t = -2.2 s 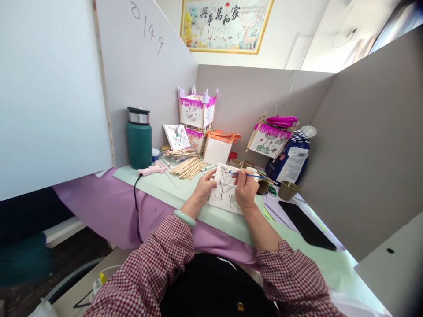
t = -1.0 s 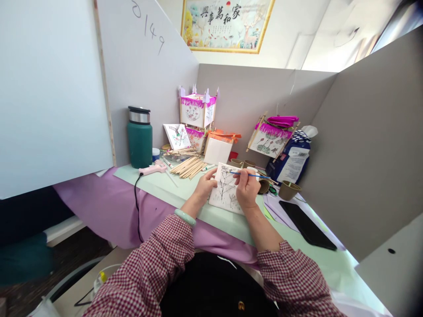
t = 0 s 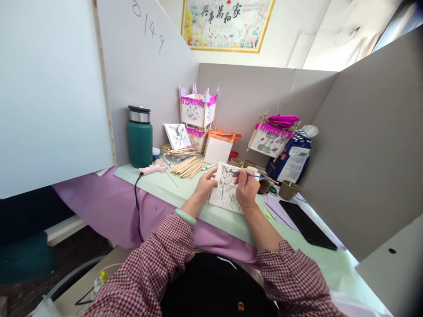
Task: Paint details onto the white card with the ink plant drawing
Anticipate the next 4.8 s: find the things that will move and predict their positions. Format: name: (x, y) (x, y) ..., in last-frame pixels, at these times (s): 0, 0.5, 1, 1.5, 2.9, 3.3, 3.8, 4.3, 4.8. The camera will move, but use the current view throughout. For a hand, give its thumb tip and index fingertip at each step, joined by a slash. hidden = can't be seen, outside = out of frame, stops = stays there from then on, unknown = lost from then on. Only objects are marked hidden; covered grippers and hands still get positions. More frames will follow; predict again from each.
thin blue paintbrush: (249, 174) (248, 175) (248, 174) (249, 175) (247, 174) (247, 174) (251, 174) (250, 174) (265, 174)
right hand: (242, 171)/(236, 174) (242, 171)/(236, 175) (241, 171)/(235, 175) (242, 171)/(235, 175) (241, 171)/(236, 174) (242, 171)/(236, 174) (245, 170)/(239, 173) (244, 170)/(238, 173) (259, 169)/(252, 172)

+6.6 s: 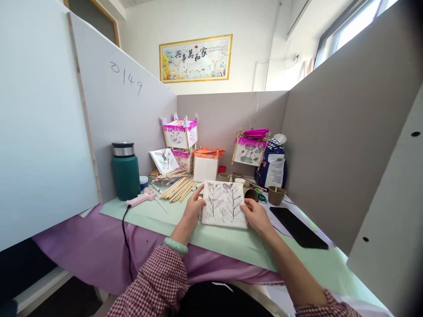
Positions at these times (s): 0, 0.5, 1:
white card with ink plant drawing: (224, 204) (230, 183) (220, 186)
left hand: (206, 203)/(206, 186) (206, 202)/(206, 190) outside/(367, 316)
right hand: (242, 204)/(241, 202) (245, 187)/(244, 184) (230, 188)/(233, 185)

